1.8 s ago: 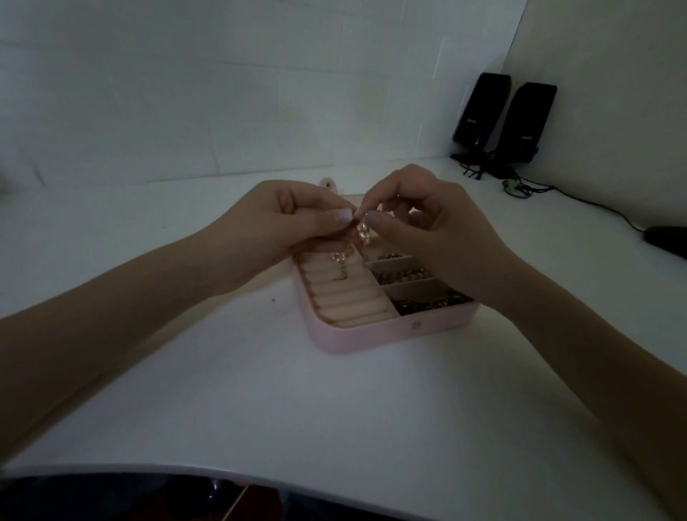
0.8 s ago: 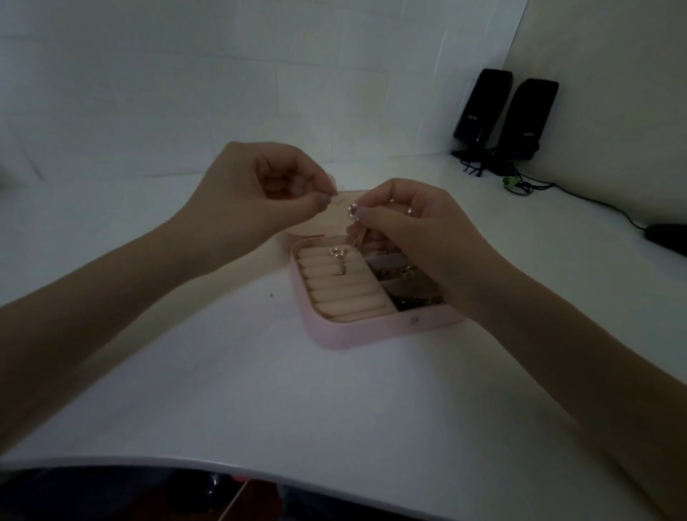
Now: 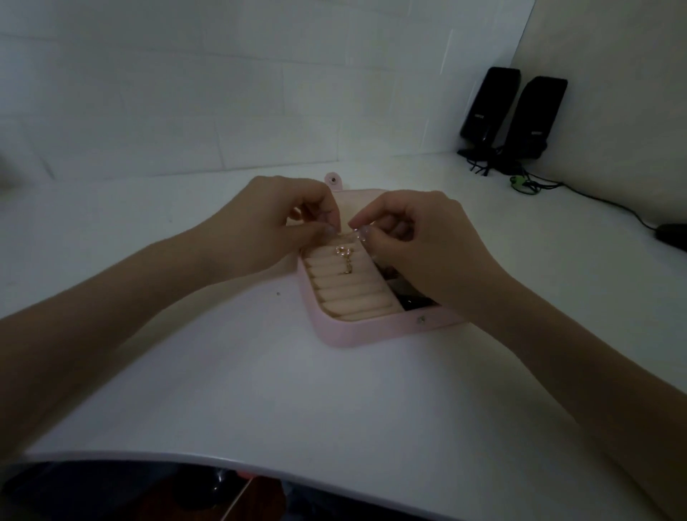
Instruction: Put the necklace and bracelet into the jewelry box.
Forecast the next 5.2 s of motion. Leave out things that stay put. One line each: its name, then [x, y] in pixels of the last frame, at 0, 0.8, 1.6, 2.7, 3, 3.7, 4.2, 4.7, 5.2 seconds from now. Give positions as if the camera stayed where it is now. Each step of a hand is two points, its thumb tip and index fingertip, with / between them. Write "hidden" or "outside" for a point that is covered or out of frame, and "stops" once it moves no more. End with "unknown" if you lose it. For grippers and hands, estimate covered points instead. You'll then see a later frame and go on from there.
rose-gold dangling jewelry piece: [360, 233] [368, 241] [359, 247] [358, 256] stops
yellow-gold dangling jewelry piece: hidden hidden hidden [433, 199] [433, 199] hidden hidden hidden [344, 256]
left hand: [329, 229]/[335, 230] [341, 233]/[347, 234] [349, 242]/[352, 222] [350, 236]/[355, 217] [340, 236]/[348, 221] [373, 215]/[380, 187] [368, 226]/[360, 230] [347, 236]/[359, 226] [338, 250]/[340, 242]
right hand: [365, 229]/[350, 227] [378, 233]/[363, 235] [365, 249]/[351, 240] [488, 186]/[473, 185] [444, 202]/[436, 182] [385, 191]/[383, 194] [359, 230]/[375, 223] [350, 246]/[371, 233] [354, 262]/[352, 258]

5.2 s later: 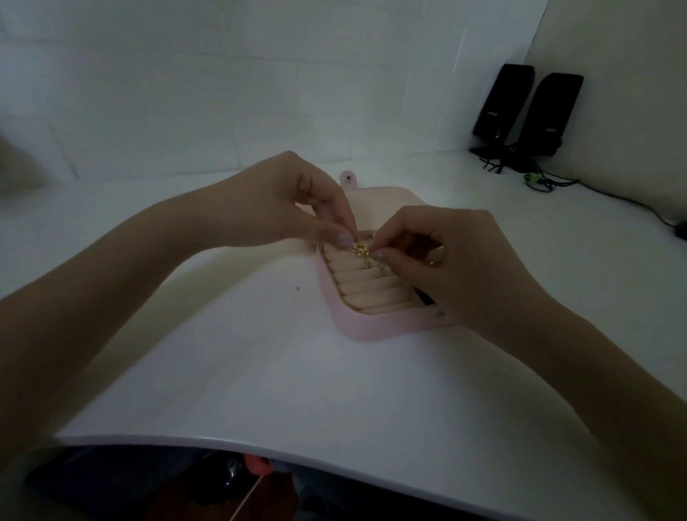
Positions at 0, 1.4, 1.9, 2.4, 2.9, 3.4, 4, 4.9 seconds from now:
pink jewelry box: [398, 275] [398, 275] [398, 275] [398, 275] [398, 272] [372, 227] [370, 233] [359, 222]
yellow-gold dangling jewelry piece: [362, 251] [361, 276] [361, 275] [367, 279] [367, 279] [367, 279] hidden hidden
left hand: [360, 245]/[361, 237] [354, 270]/[353, 266] [354, 280]/[360, 255] [355, 266]/[346, 251] [334, 214]/[308, 176] [307, 186]/[319, 155] [341, 288]/[330, 163] [336, 248]/[333, 174]
right hand: [374, 257]/[372, 253] [366, 279]/[368, 277] [355, 295]/[368, 290] [486, 157]/[449, 208] [417, 183]/[422, 210] [437, 194]/[436, 171] [380, 269]/[373, 193] [396, 191]/[415, 172]

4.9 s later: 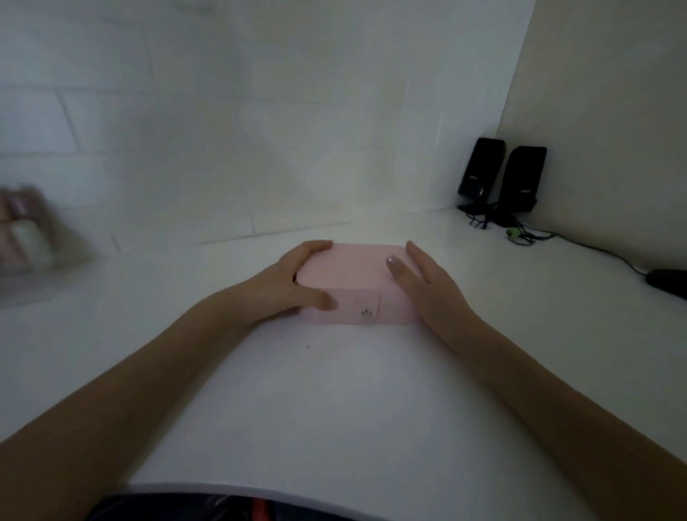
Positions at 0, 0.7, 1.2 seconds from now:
pink jewelry box: [360, 284] [131, 250] [127, 254]
left hand: [340, 311]/[337, 245] [135, 266]/[108, 273] [130, 282]/[124, 251]
right hand: [390, 259]/[406, 240] [154, 269]/[152, 228] [193, 269]/[164, 242]

